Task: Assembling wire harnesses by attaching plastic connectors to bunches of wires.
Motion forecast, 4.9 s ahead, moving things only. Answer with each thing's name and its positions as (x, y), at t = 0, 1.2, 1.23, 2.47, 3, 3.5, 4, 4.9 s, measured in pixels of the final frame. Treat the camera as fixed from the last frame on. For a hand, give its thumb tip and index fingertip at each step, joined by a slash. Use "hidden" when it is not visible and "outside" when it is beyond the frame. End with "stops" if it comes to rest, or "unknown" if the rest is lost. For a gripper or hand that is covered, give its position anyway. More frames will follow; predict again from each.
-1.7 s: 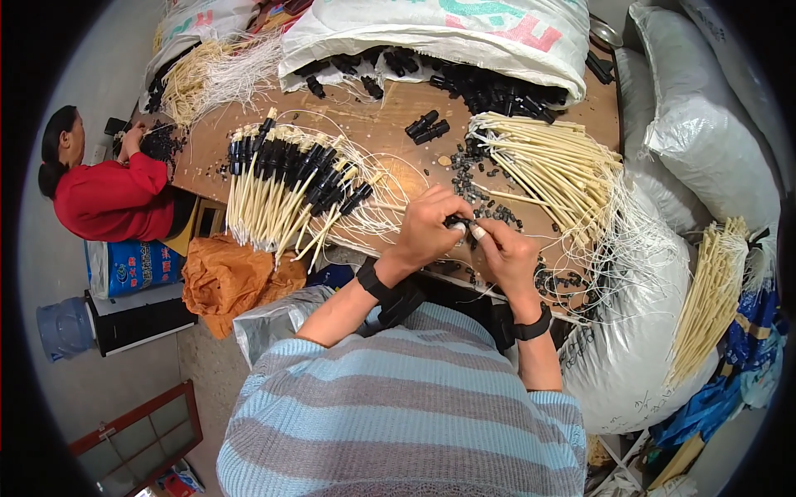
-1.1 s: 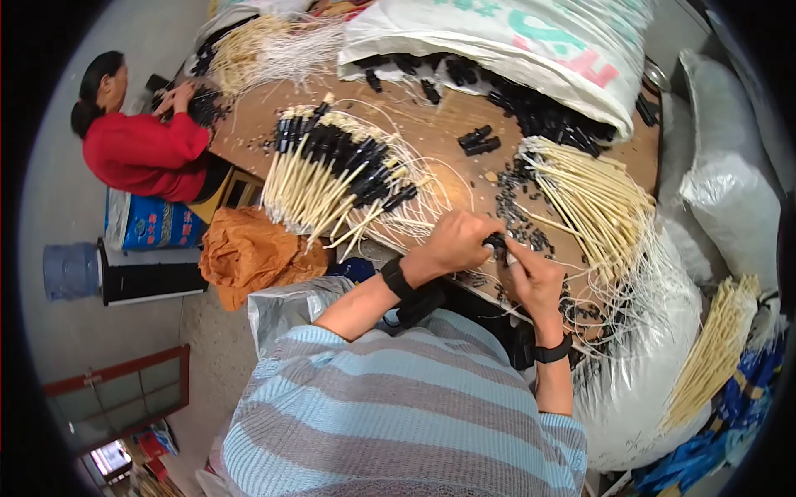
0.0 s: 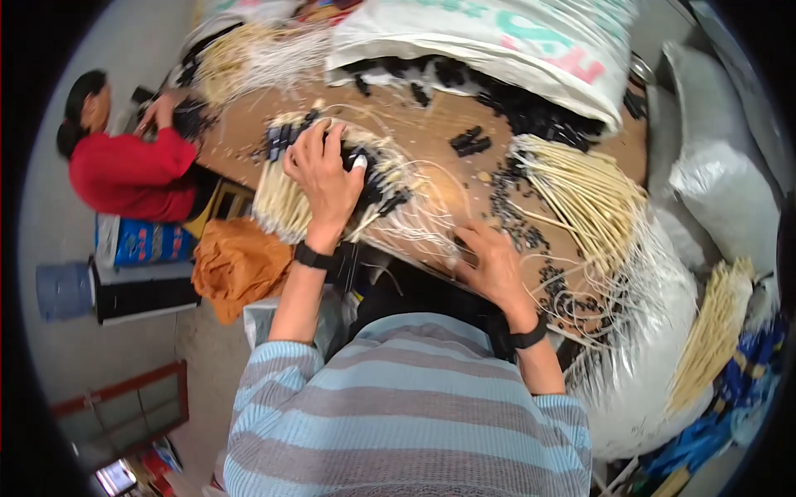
cream sleeved wire: hidden (516, 213) (517, 215) (506, 252) (508, 224) (463, 222) (447, 227) (447, 241)
black plastic connector housing: (474, 148) (470, 184) (472, 185) (474, 221) (484, 228) (477, 219) (486, 230) (481, 240)
left hand: (359, 162)/(353, 131) (468, 195)/(484, 176) (469, 196)/(485, 177) (470, 216)/(495, 206) (481, 225)/(499, 214) (474, 229)/(484, 217) (469, 231)/(492, 220) (483, 244)/(494, 245)
right hand: (466, 246)/(469, 224) (544, 254)/(544, 247) (544, 255)/(543, 248) (530, 274)/(530, 264) (533, 244)/(537, 235) (501, 248)/(502, 240) (508, 243)/(509, 233) (496, 253)/(493, 242)

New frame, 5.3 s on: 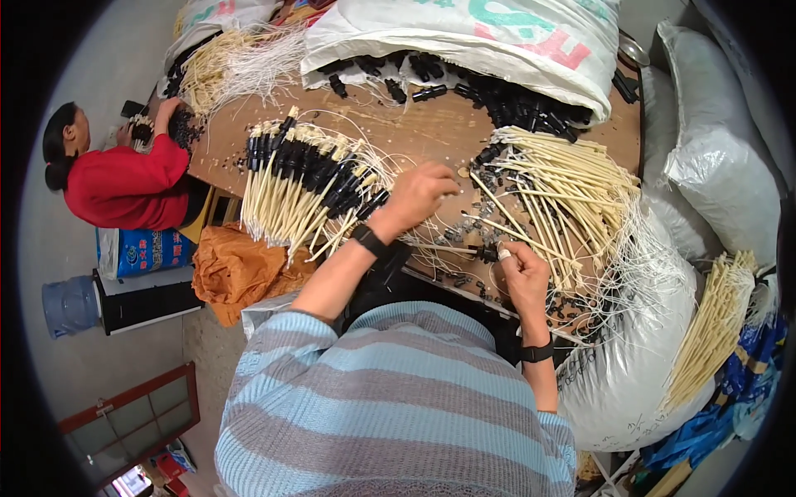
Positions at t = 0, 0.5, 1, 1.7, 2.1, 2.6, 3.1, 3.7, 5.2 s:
cream sleeved wire: (450, 250) (450, 238) (451, 246) (438, 241) (424, 240) (321, 211) (271, 184) hidden hidden
black plastic connector housing: (486, 252) (486, 247) (490, 246) (484, 243) (473, 241) (359, 171) (280, 143) hidden hidden
left hand: (444, 193)/(458, 190) (447, 187)/(456, 177) (484, 237)/(502, 227) (471, 241)/(492, 223) (464, 242)/(483, 230) (359, 181)/(360, 164) (274, 192)/(260, 167) (404, 155)/(420, 131) (462, 162)/(485, 155)
right hand: (504, 252)/(500, 248) (499, 240)/(496, 240) (500, 237)/(497, 232) (510, 242)/(507, 231) (491, 248)/(490, 234) (505, 204)/(503, 190) (425, 247)/(428, 234) (440, 246)/(441, 225) (569, 231)/(574, 223)

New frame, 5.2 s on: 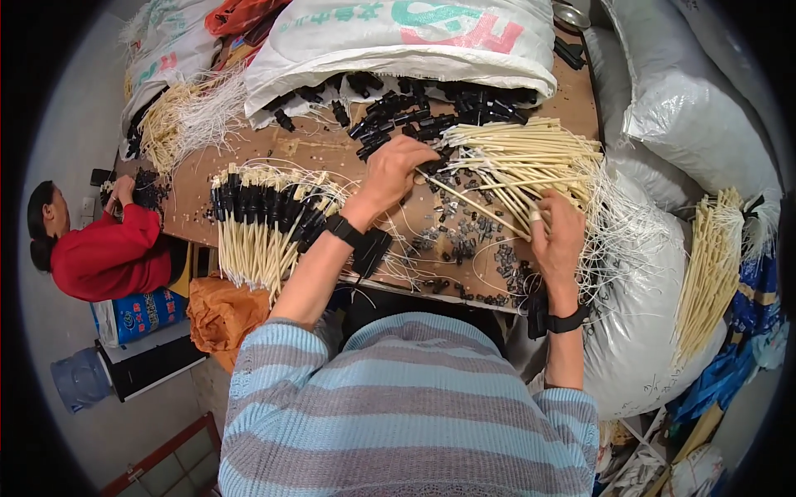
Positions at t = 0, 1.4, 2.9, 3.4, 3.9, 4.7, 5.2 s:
cream sleeved wire: (473, 203) (420, 223) (395, 240) (397, 251) (414, 266) (423, 252) (398, 244)
black plastic connector housing: (429, 164) hidden (441, 234) (436, 242) (441, 258) (448, 244) (446, 238)
left hand: (415, 169)/(436, 157) (458, 236)/(476, 228) (423, 240)/(447, 220) (426, 245)/(439, 232) (403, 202)/(407, 196) (439, 228)/(445, 215) (440, 242)/(454, 224)
right hand: (535, 213)/(538, 203) (496, 244)/(491, 224) (459, 240)/(459, 230) (451, 250)/(450, 237) (457, 253)/(452, 243) (462, 240)/(461, 233) (472, 252)/(465, 232)

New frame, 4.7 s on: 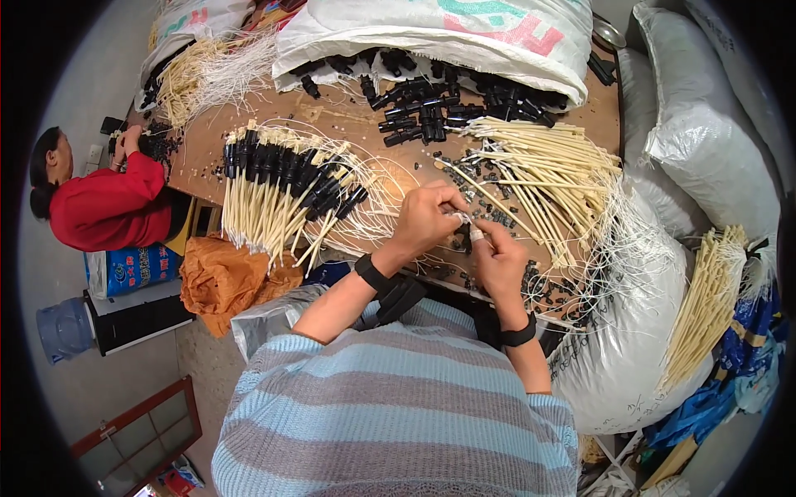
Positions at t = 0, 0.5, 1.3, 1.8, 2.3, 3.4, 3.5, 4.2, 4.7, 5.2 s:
cream sleeved wire: (435, 236) (411, 224) (265, 189) hidden hidden hidden hidden hidden hidden hidden
black plastic connector housing: (460, 232) (460, 226) (287, 152) hidden hidden hidden hidden hidden hidden hidden
cream sleeved wire: (486, 195) (486, 195) (482, 190) (480, 188) (488, 185) (399, 200) (414, 206) (400, 222) (401, 227) (413, 239)
black plastic connector housing: hidden hidden hidden hidden (421, 170) (416, 190) (432, 195) (447, 221) (443, 230) (450, 235)
left hand: (454, 215)/(462, 203) (453, 229)/(470, 213) (284, 162)/(282, 145) (400, 148)/(412, 132) (415, 180)/(430, 159) (424, 207)/(430, 194) (437, 214)/(445, 201) (434, 222)/(452, 210) (436, 222)/(445, 222) (441, 214)/(456, 208)
right hand: (476, 230)/(475, 223) (484, 244)/(480, 223) (457, 195)/(455, 167) (515, 220)/(519, 210) (512, 225)/(514, 215) (471, 237)/(474, 223) (473, 234)/(474, 220) (467, 227)/(466, 220) (457, 242)/(454, 220) (470, 235)/(467, 227)

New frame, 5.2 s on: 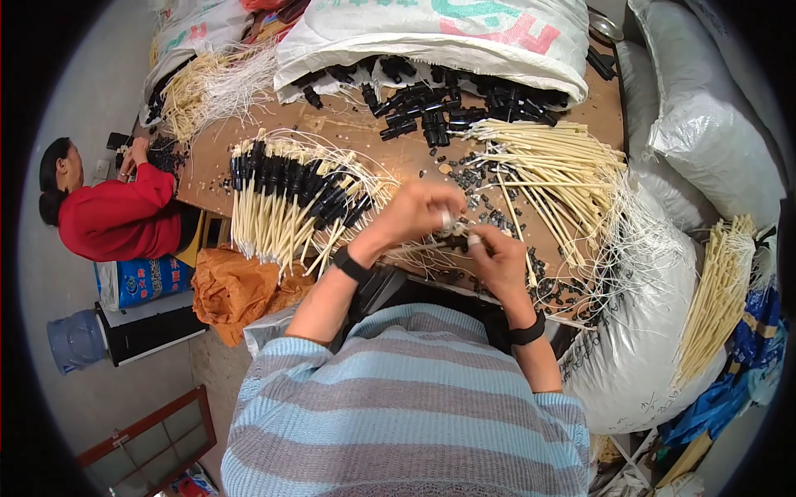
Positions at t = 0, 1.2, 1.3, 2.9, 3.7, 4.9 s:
cream sleeved wire: (417, 246) (431, 242) (431, 243) (414, 229) (425, 208) (290, 218)
black plastic connector housing: (454, 240) (455, 238) (455, 237) (466, 231) (467, 233) (320, 184)
left hand: (443, 220)/(458, 212) (449, 222)/(461, 208) (446, 219)/(458, 202) (455, 228)/(465, 213) (455, 229)/(464, 218) (317, 186)/(312, 175)
right hand: (473, 238)/(470, 231) (474, 235)/(472, 226) (474, 236)/(472, 227) (481, 238)/(485, 238) (482, 242)/(480, 236) (471, 215)/(469, 195)

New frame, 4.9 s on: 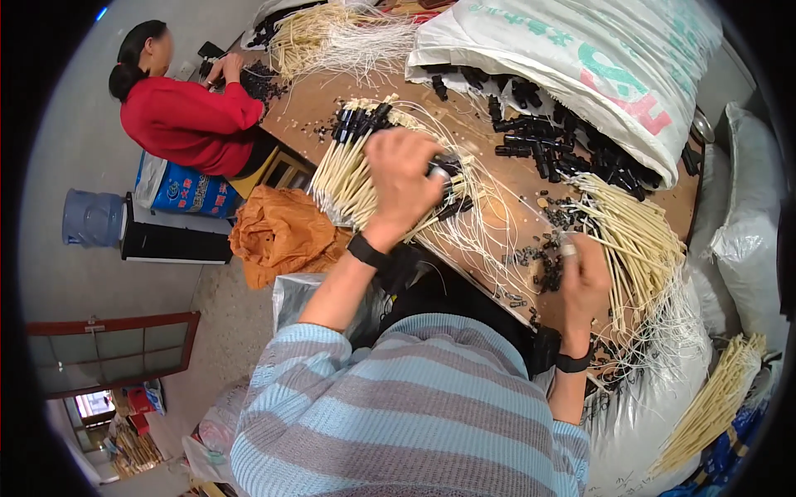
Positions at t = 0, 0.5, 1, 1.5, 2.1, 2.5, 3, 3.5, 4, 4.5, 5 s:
cream sleeved wire: hidden (577, 258) (552, 241) (553, 267) (517, 243) (496, 243) (491, 250) (493, 254) (512, 267) stops
black plastic connector housing: hidden (504, 133) (516, 203) (532, 237) (531, 233) (528, 248) (530, 259) (529, 264) (536, 278) (544, 275) (537, 271)
left hand: (435, 169)/(437, 156) (507, 161)/(510, 151) (508, 209)/(527, 197) (523, 230)/(545, 234) (524, 247)/(526, 238) (512, 248)/(534, 238) (510, 257)/(537, 246) (522, 256)/(533, 253) (530, 185)/(540, 177) (541, 253)/(555, 251) (536, 254)/(545, 247)
right hand: (558, 251)/(563, 234) (578, 289)/(583, 288) (568, 278)/(572, 263) (572, 287)/(576, 265) (546, 277)/(550, 267) (549, 271)/(551, 265) (541, 276)/(543, 265) (542, 273)/(542, 264) (554, 279)/(553, 275) (556, 266)/(556, 263) (549, 272)/(552, 264)

